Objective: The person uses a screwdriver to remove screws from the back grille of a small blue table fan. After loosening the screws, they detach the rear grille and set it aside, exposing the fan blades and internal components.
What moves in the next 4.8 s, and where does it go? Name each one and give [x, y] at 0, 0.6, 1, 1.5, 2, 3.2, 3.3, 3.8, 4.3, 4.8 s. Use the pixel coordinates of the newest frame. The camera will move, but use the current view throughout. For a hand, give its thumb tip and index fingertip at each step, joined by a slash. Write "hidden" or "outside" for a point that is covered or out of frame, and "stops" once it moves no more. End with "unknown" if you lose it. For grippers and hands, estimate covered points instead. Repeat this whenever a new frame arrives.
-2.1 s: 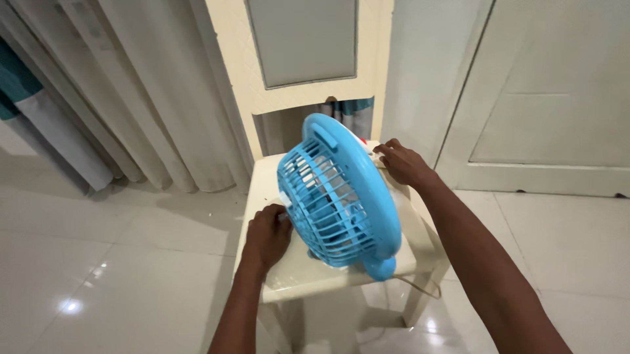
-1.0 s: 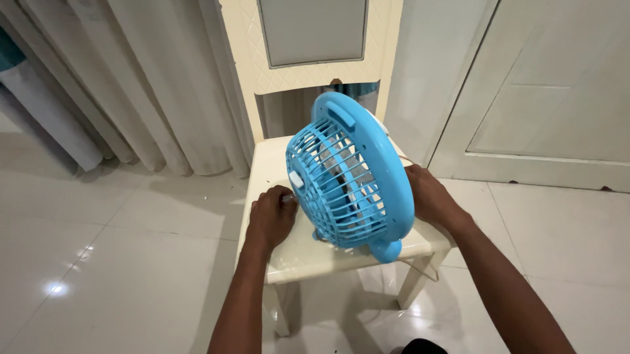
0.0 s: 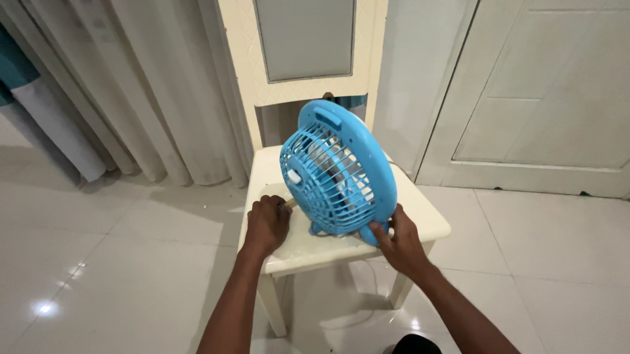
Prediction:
small blue table fan: [340, 169] [340, 165] [343, 162] [351, 155] stops
yellow-handled screwdriver: [289, 204] [283, 210] [261, 200] [356, 195] [392, 180] stops
left hand: [287, 207]/[285, 205] [279, 219]/[275, 214] [260, 217]/[256, 206] [349, 216]/[345, 197] [387, 200]/[383, 188] [380, 206]/[390, 187] [379, 204]/[388, 185] [383, 204]/[381, 194] [382, 207]/[388, 188] [379, 212]/[387, 192]
right hand: [372, 223]/[378, 206] [388, 198]/[389, 176] [390, 190]/[383, 178] [398, 182]/[378, 183] [399, 184]/[376, 184] [357, 212]/[373, 181] [356, 212]/[373, 182] [375, 199]/[370, 186] [353, 215]/[370, 185] [354, 212]/[371, 187]

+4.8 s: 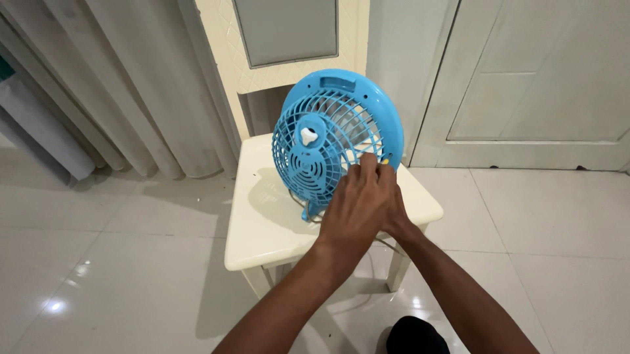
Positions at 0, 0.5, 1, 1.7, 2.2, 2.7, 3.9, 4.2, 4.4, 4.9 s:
left hand: [372, 194]/[379, 174] [369, 196]/[372, 173] [372, 196]/[373, 178] [367, 183]/[366, 171] [359, 186]/[362, 169] [365, 184]/[363, 174] [367, 186]/[364, 169] [371, 174]/[358, 172] [366, 185]/[363, 171] [377, 183]/[370, 173]
right hand: [348, 198]/[363, 172] [352, 195]/[360, 174] [367, 180]/[367, 171] [387, 176]/[381, 160] [382, 178]/[382, 161] [385, 176]/[382, 159] [385, 177]/[381, 159] stops

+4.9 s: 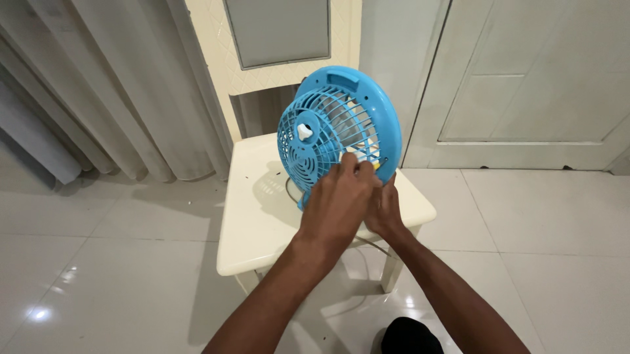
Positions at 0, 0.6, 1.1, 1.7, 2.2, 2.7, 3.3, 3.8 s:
left hand: [370, 184]/[363, 174] [374, 182]/[362, 176] [365, 180]/[354, 173] [358, 188]/[358, 174] [354, 186]/[355, 171] [364, 180]/[356, 174] [366, 190]/[368, 174] [360, 187]/[363, 170]

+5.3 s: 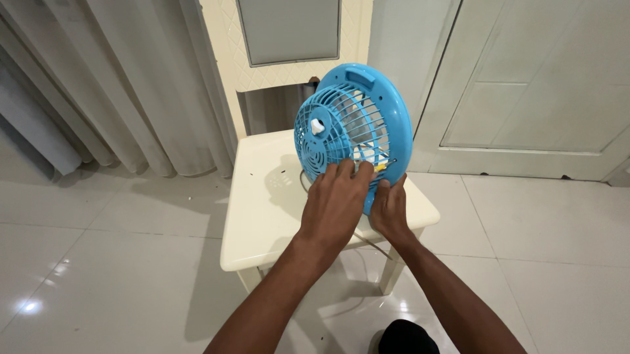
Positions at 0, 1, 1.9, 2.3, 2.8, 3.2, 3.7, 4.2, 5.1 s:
small blue table fan: [353, 133] [346, 133] [344, 130] [343, 129] [344, 129] [345, 128] [341, 130] stops
yellow-handled screwdriver: [379, 168] [367, 171] [362, 171] [360, 170] [361, 172] [356, 176] [335, 191] [313, 183] [334, 120]
left hand: [364, 183]/[364, 172] [362, 182]/[354, 172] [358, 181]/[347, 177] [357, 180]/[348, 177] [359, 184]/[350, 175] [353, 188]/[344, 182] [333, 202]/[324, 194] [310, 193]/[302, 184] [330, 135]/[325, 121]
right hand: [384, 177]/[386, 165] [378, 176]/[383, 164] [376, 173]/[380, 160] [376, 172]/[380, 161] [378, 174]/[381, 160] [379, 173]/[381, 160] [379, 172]/[381, 163] [402, 144]/[400, 127] [376, 102]/[374, 91]

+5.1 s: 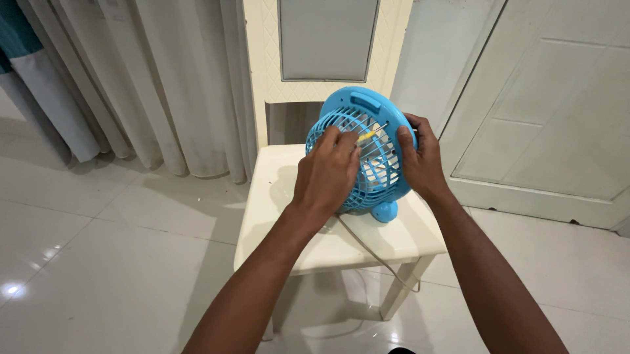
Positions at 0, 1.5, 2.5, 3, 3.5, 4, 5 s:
yellow-handled screwdriver: [364, 138] [370, 132] stops
left hand: [358, 150]/[356, 138] [368, 137]/[364, 135] [369, 149]/[365, 134] [367, 142]/[360, 132] [361, 150]/[363, 126] [364, 143]/[358, 125] [371, 132]/[358, 127]

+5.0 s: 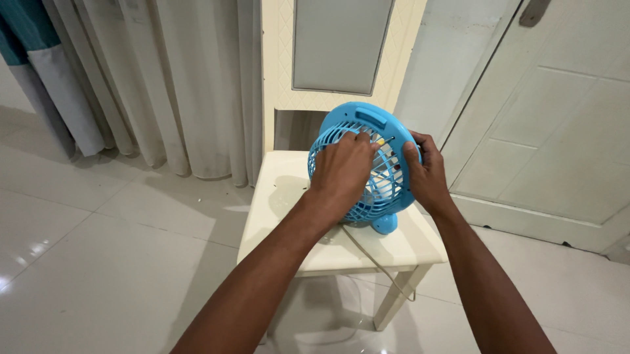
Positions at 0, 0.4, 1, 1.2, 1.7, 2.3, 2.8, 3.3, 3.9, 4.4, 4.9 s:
left hand: [379, 146]/[366, 140] [363, 159]/[366, 138] [371, 160]/[368, 141] [368, 154]/[364, 138] [373, 151]/[364, 137] [368, 159]/[371, 137] [368, 157]/[372, 136] [370, 157]/[371, 139] [378, 152]/[367, 141] [374, 155]/[369, 142] [371, 158]/[367, 137]

